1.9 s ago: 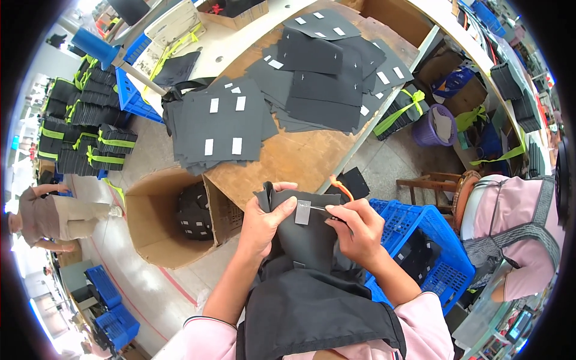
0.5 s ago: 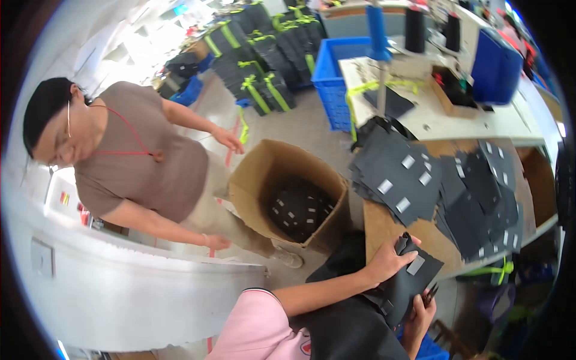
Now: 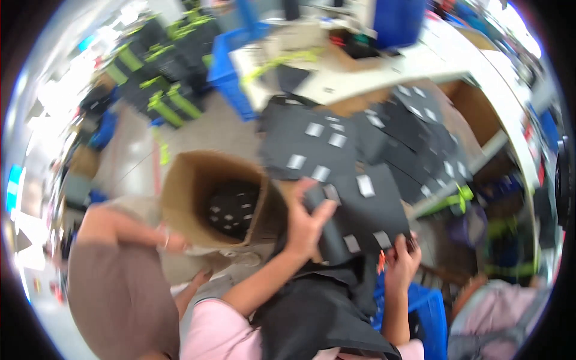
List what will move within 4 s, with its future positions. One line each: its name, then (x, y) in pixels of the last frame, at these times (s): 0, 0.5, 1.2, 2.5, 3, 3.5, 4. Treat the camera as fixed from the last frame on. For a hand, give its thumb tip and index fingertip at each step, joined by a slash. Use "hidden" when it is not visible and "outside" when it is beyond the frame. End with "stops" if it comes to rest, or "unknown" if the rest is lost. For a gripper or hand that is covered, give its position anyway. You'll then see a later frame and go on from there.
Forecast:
metal thread snips: (410, 243) (411, 228) (387, 243) (384, 253) (383, 240) (374, 254) (373, 250)
dark fabric panel with white tabs: (358, 212) (368, 253) (358, 247) (356, 250) (360, 258) (352, 258) (353, 257)
left hand: (331, 205)/(314, 183) (375, 259)/(374, 237) (372, 240)/(372, 234) (369, 243)/(369, 238) (368, 240)/(368, 229) (359, 230)/(351, 222) (357, 232)/(349, 224)
right hand: (398, 236)/(399, 238) (393, 228)/(394, 224) (381, 249)/(393, 236) (382, 254)/(388, 245) (369, 243)/(380, 238) (371, 257)/(378, 246) (372, 258)/(379, 249)

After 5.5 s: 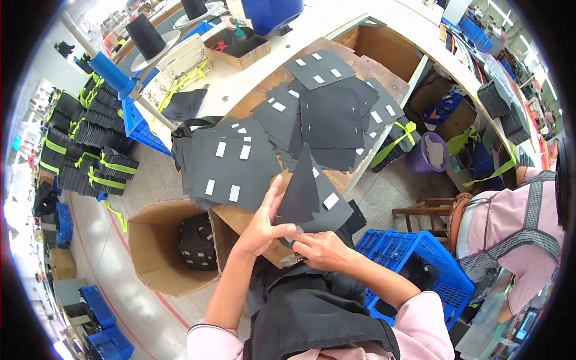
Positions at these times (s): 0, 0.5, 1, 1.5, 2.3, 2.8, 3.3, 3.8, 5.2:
metal thread snips: hidden hidden (317, 230) (318, 233) (331, 228) (317, 245) (336, 247) (328, 229) (330, 231)
dark fabric panel with white tabs: (311, 198) (294, 229) (292, 240) (292, 246) (301, 261) (299, 261) (283, 231) (302, 237) (301, 257)
left hand: (298, 229)/(283, 181) (228, 196)/(273, 183) (285, 220)/(281, 210) (286, 230)/(283, 212) (297, 237)/(296, 232) (293, 244)/(295, 221) (257, 222)/(251, 204) (317, 252)/(308, 230) (295, 234)/(291, 227)
right hand: (302, 252)/(302, 249) (313, 281)/(311, 276) (311, 238)/(315, 220) (318, 239)/(318, 229) (321, 239)/(328, 227) (323, 252)/(321, 241) (322, 252)/(329, 257) (315, 243)/(322, 232) (323, 237)/(329, 225)

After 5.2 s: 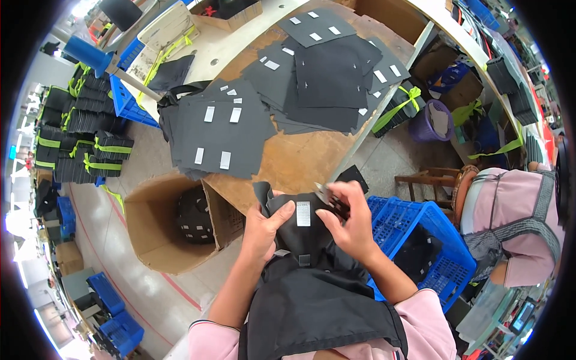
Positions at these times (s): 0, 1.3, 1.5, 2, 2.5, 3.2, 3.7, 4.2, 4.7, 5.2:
metal thread snips: (331, 200) (348, 112) (336, 109) (369, 168) (354, 182) (330, 204) (315, 205) (317, 192) (331, 179) (322, 197)
dark fabric panel with white tabs: (299, 229) (225, 136) (221, 136) stops
dark fabric panel with white tabs: (329, 76) (329, 76) (330, 73) (332, 126) (280, 185) (285, 217) (288, 233) (288, 238) (278, 218) (272, 222)
left hand: (292, 203)/(287, 195) (216, 144)/(178, 121) (249, 169)/(236, 147) (285, 181)/(281, 165) (264, 179)/(284, 178) (287, 198)/(288, 187) (295, 212)/(301, 201) (292, 202)/(304, 200) (276, 204)/(280, 199) (270, 206)/(274, 201)
right hand: (324, 207)/(331, 193) (346, 117)/(351, 95) (344, 112)/(340, 97) (366, 156)/(354, 148) (295, 250)/(287, 246) (323, 203)/(311, 188) (323, 211)/(319, 198) (314, 192)/(314, 175) (319, 184)/(326, 179) (318, 198)/(317, 188)

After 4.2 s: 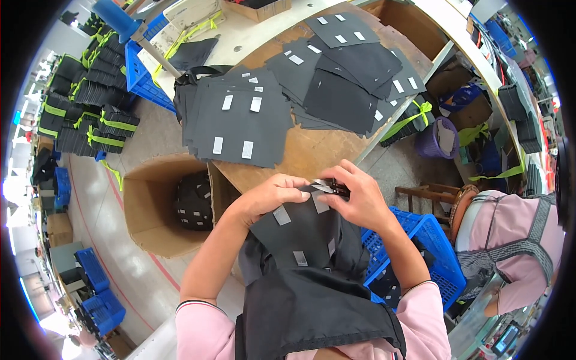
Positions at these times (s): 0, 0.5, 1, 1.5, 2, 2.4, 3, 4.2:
metal thread snips: (331, 188) (344, 178) (335, 194) (348, 189) (346, 185) (328, 207) (351, 190) (323, 204)
dark fabric panel with white tabs: (299, 229) (290, 210) (285, 212) (296, 165) (304, 223) (307, 224) (306, 224) (309, 220)
left hand: (305, 195)/(316, 195) (288, 195)/(291, 191) (283, 196)/(286, 192) (237, 196)/(239, 175) (315, 200)/(315, 190) (306, 193)/(311, 195) (305, 193)/(310, 196) (306, 208)/(304, 196)
right hand: (328, 188)/(330, 171) (332, 181)/(339, 178) (330, 195)/(331, 183) (329, 197)/(333, 186) (333, 194)/(340, 174) (331, 213)/(334, 197) (343, 198)/(349, 172) (329, 208)/(329, 196)

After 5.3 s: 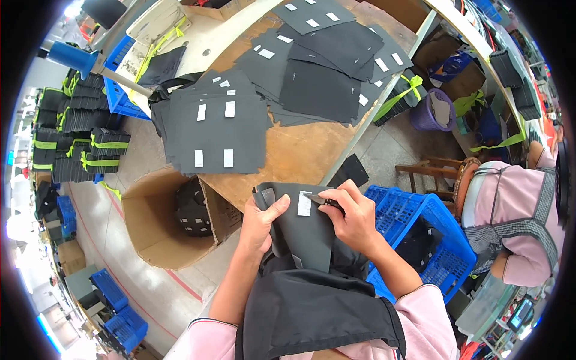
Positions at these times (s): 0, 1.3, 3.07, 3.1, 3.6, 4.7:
metal thread snips: (324, 202) (299, 205) (338, 179) (338, 177) (320, 202) (337, 211)
dark fabric panel with white tabs: (301, 225) (278, 227) (216, 126) stops
dark fabric panel with white tabs: (320, 91) (320, 91) (305, 212) (299, 212) (292, 228) (291, 228)
left hand: (288, 196)/(285, 193) (287, 209)/(279, 201) (301, 184)/(303, 176) (299, 185)/(301, 179) (291, 207)/(292, 197) (292, 212)/(290, 199)
right hand: (325, 208)/(326, 194) (307, 209)/(305, 195) (327, 178)/(329, 161) (326, 179)/(328, 163) (323, 206)/(322, 193) (326, 209)/(331, 193)

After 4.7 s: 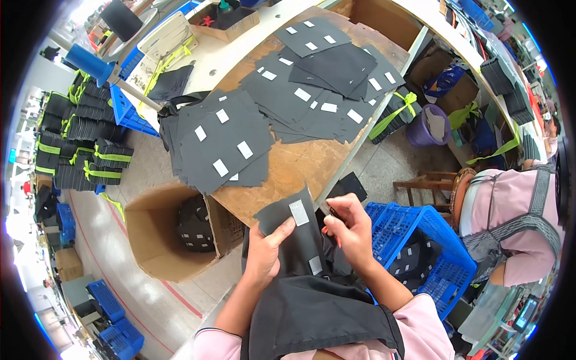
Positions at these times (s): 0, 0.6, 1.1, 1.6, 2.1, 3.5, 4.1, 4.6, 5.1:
metal thread snips: (334, 219) (327, 218) (334, 209) (328, 216) (326, 214) (322, 218) (331, 204) (326, 219) (319, 222)
dark fabric panel with white tabs: (292, 234) (299, 234) (306, 236) (305, 234) (305, 236) (298, 233) (290, 234) (299, 228) (301, 230)
left hand: (293, 220)/(290, 209) (297, 223)/(297, 212) (280, 210)/(291, 203) (305, 221)/(300, 210) (305, 223)/(301, 213) (308, 223)/(304, 213) (290, 217)/(291, 206) (293, 210)/(286, 200) (295, 213)/(286, 198)
right hand: (324, 217)/(329, 202) (328, 222)/(328, 208) (324, 223)/(326, 217) (327, 222)/(331, 207) (324, 219)/(326, 207) (325, 223)/(328, 210) (325, 211)/(323, 197) (324, 223)/(329, 207) (323, 226)/(325, 215)

